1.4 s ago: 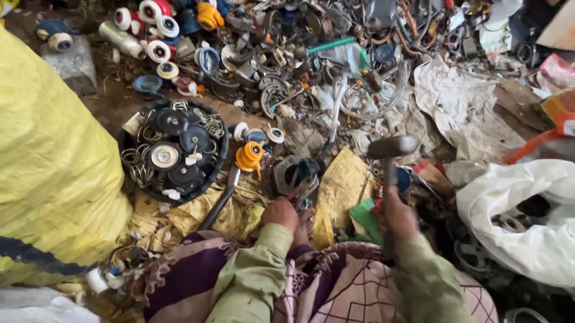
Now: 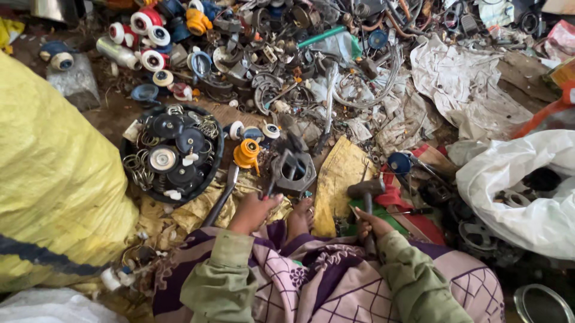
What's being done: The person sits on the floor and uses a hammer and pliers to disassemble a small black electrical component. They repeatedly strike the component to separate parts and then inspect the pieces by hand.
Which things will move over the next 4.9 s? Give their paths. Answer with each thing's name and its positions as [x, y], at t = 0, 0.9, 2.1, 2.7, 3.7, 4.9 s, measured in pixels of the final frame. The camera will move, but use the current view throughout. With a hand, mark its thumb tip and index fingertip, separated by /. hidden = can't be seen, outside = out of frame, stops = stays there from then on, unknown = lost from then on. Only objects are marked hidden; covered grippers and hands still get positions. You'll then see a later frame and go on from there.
metal hammer: [367, 202] [361, 195] [524, 111] [387, 143] [384, 205] [384, 206]
pliers: [273, 180] [290, 177] [290, 164] [292, 172] [313, 180] [318, 160]
small black electrical component: [292, 149] [301, 161] [302, 162] [300, 159] [331, 159] [340, 143]
left hand: [281, 198]/[269, 210] [295, 199]/[285, 203] [298, 183]/[293, 184] [294, 192]/[286, 193] [308, 200]/[301, 181] [301, 169]/[311, 155]
right hand: [354, 202]/[363, 215] [347, 205]/[352, 212] outside/[524, 108] [387, 161]/[381, 174] [368, 204]/[366, 208] [366, 207]/[366, 214]

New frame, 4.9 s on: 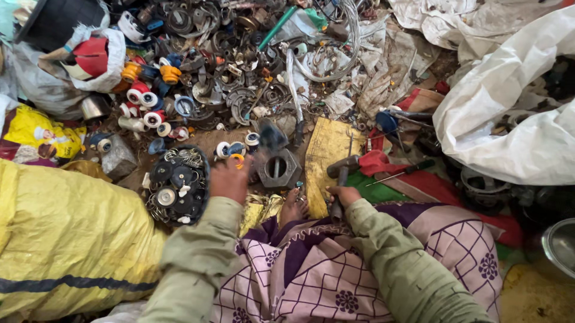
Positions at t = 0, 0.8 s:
pliers: [254, 160] [235, 150]
small black electrical component: [270, 136] [239, 109]
left hand: [238, 173]/[247, 157] [230, 174]/[235, 153]

